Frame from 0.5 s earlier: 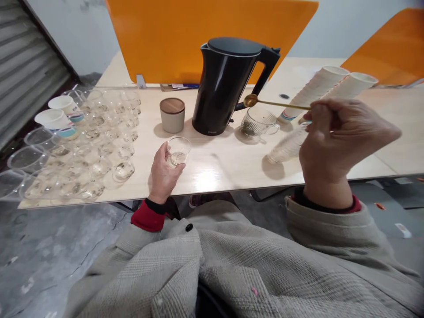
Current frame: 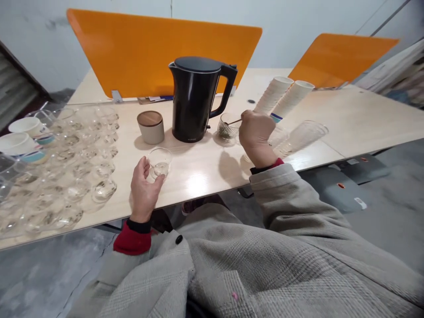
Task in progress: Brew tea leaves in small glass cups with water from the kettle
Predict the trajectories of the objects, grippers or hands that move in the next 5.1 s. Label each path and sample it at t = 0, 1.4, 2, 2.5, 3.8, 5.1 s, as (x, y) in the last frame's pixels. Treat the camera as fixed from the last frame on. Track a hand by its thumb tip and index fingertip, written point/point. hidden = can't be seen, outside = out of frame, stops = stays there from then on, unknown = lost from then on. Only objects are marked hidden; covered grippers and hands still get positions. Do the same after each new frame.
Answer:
long gold spoon: (235, 122) (240, 131) stops
left hand: (162, 174)/(145, 156) (151, 180)/(151, 164) (150, 180)/(146, 166) (150, 180)/(147, 167) (150, 180)/(148, 167) (135, 183)/(125, 170)
right hand: (248, 121)/(240, 121) (173, 177)/(167, 162) (177, 169)/(180, 153) (176, 173)/(178, 157) stops

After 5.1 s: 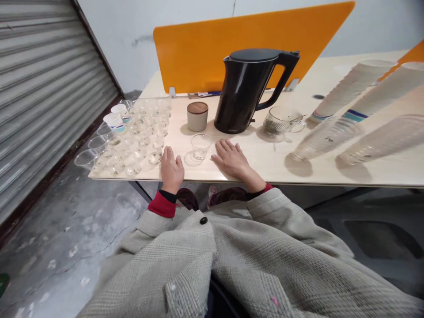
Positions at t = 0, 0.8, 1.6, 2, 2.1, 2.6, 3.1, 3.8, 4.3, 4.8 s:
left hand: (177, 157)/(172, 146) (186, 160)/(183, 151) (187, 157)/(186, 147) (189, 159)/(193, 148) (189, 159)/(193, 148) (190, 157)/(187, 147) stops

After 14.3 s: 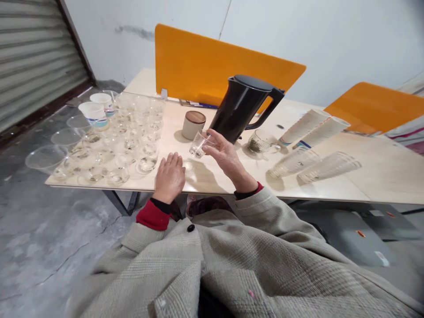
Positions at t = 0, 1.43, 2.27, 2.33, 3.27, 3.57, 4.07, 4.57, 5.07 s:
small clear plastic cup: (199, 144) hidden (172, 111) (172, 111) (170, 107) stops

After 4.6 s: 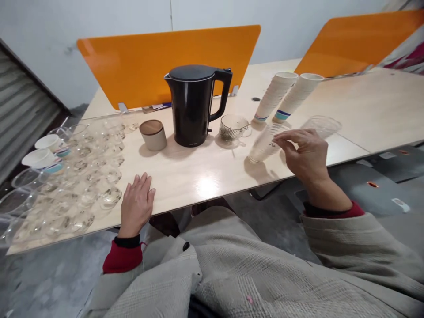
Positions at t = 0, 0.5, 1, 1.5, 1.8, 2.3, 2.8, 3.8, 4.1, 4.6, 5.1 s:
small clear plastic cup: (275, 135) (275, 136) (251, 132) (164, 155) (158, 157) (158, 158) (158, 158) (162, 166) stops
beige canister with wooden lid: (154, 135) (154, 135) (154, 135) (154, 135) (154, 135) (154, 135) (154, 135) (154, 135) (154, 135) (155, 136) (155, 114)
right hand: (277, 140)/(273, 143) (280, 138)/(279, 140) (262, 130)/(261, 134) (163, 156)/(163, 161) (156, 159)/(156, 163) (181, 155)/(176, 148) (162, 168)/(168, 142) (164, 179)/(164, 152) (167, 147)/(170, 124) (147, 141)/(148, 121) (150, 125)/(149, 86)

